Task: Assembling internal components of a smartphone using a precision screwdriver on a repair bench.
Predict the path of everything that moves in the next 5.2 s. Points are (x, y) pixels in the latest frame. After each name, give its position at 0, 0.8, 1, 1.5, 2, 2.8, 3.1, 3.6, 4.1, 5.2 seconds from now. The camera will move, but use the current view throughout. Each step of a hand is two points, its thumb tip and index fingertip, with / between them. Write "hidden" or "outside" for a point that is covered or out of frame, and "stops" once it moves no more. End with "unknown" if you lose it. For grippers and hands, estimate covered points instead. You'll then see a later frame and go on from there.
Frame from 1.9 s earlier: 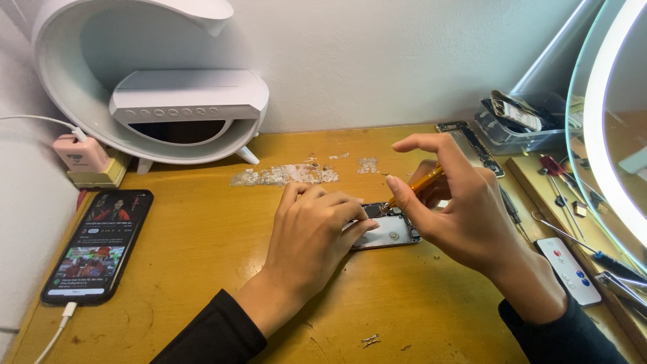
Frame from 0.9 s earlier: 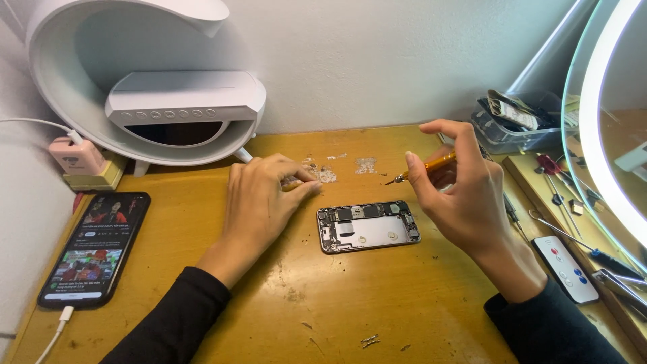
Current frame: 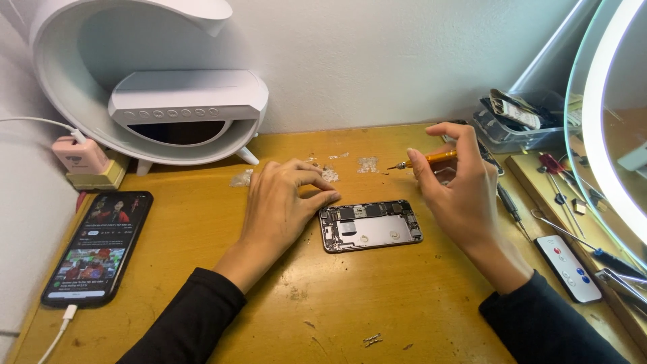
gold precision screwdriver: (430, 159) (421, 164) (421, 163) (402, 178) stops
left hand: (334, 194)/(330, 190) (336, 193)/(332, 190) (336, 190)/(333, 186) (350, 200)/(340, 191) (346, 198)/(342, 195) (346, 201)/(339, 199) stops
right hand: (412, 152)/(429, 131) (399, 162)/(410, 142) (400, 159)/(412, 140) (380, 169)/(398, 147) (380, 173)/(397, 150) (376, 177)/(394, 153) stops

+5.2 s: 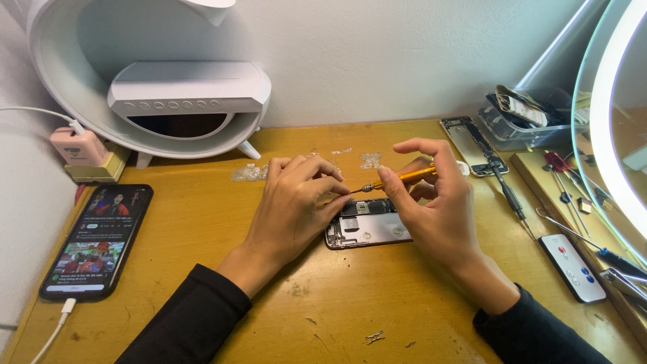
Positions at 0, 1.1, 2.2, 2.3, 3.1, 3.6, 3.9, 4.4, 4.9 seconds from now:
gold precision screwdriver: (406, 177) (450, 175) (454, 183) (454, 183) (448, 181) (447, 180) (444, 179) (446, 182) (447, 184)
left hand: (344, 200)/(343, 196) (347, 203)/(344, 200) (350, 201)/(345, 199) (350, 202)/(345, 203) (356, 211)/(347, 209) stops
right hand: (381, 175)/(398, 149) (434, 160)/(448, 141) (432, 181)/(447, 159) (432, 181)/(446, 159) (426, 192)/(422, 165) (420, 189)/(420, 162) (425, 194)/(426, 166) (423, 192)/(417, 163) (420, 195)/(426, 161)

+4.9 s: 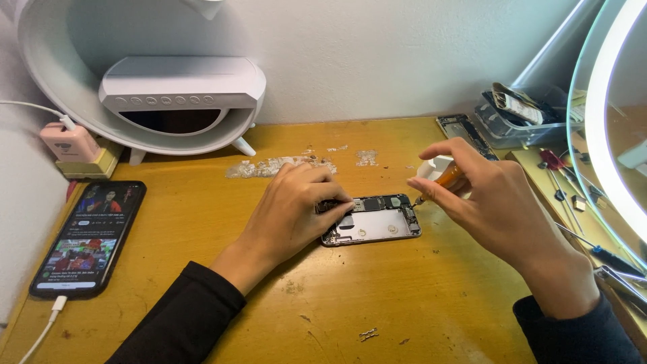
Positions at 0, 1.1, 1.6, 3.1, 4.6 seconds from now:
gold precision screwdriver: (443, 181) (438, 183) (436, 179) (393, 201) (391, 201)
right hand: (416, 192)/(423, 158) (420, 201)/(409, 157) (418, 194)/(407, 150) (369, 210)/(381, 174) (368, 207)/(380, 176)

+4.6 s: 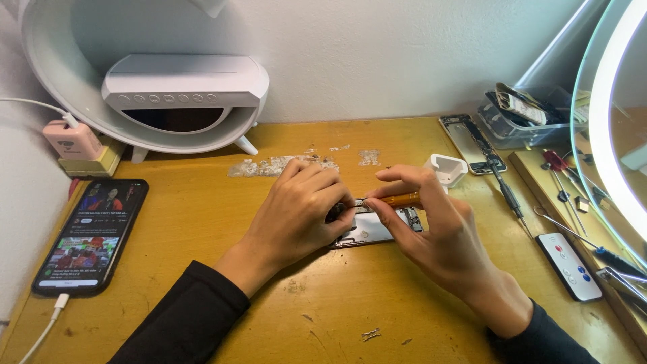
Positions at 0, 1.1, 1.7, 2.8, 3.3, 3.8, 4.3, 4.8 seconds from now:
gold precision screwdriver: (394, 200) (448, 170) (442, 174) (436, 207) (466, 162) (428, 144) stops
left hand: (349, 203)/(341, 207) (354, 206)/(347, 206) (356, 208)/(343, 210) (360, 210)/(343, 211) (360, 213)/(349, 210) (361, 211)/(351, 211) (355, 213)/(355, 208) (357, 212)/(356, 208)
right hand: (371, 206)/(383, 175) (425, 171)/(444, 136) (418, 178)/(434, 140) (398, 197)/(386, 186) (422, 165)/(466, 121) (403, 143)/(434, 112) (404, 142)/(429, 109) (410, 141)/(436, 110)

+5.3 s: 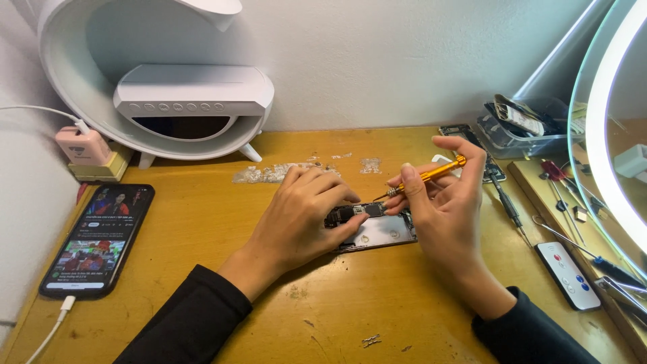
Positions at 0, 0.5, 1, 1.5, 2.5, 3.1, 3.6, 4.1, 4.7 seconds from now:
gold precision screwdriver: (425, 177) (415, 186) (413, 186) (412, 187) (463, 196) (459, 198) (451, 198) (437, 192) (439, 191)
left hand: (359, 215)/(355, 203) (361, 215)/(355, 210) (361, 216)/(353, 211) (360, 216)/(354, 212) (359, 219)/(352, 218) stops
right hand: (409, 167)/(439, 140) (397, 177)/(425, 150) (397, 178)/(426, 150) (395, 179)/(422, 150) (448, 187)/(464, 173) (443, 189)/(460, 172) (425, 199)/(447, 170) (422, 200)/(422, 158) (416, 204)/(420, 166)

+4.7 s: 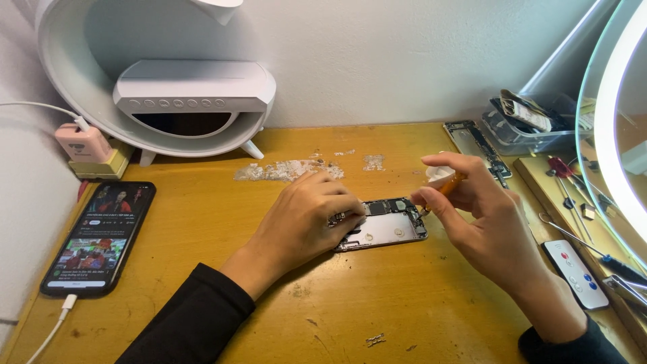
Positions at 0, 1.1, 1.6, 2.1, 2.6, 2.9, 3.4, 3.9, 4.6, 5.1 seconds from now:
gold precision screwdriver: (446, 188) (442, 191) (441, 191) (445, 193) (404, 213) (403, 212) (408, 211) (423, 206) (425, 207) (418, 210)
right hand: (422, 201)/(426, 163) (429, 206)/(424, 161) (421, 207)/(427, 156) (414, 206)/(453, 156) (381, 227)/(413, 202) (382, 226)/(415, 204) (382, 227)/(415, 201) (394, 217)/(434, 193) (396, 219)/(438, 195) (393, 221)/(431, 202)

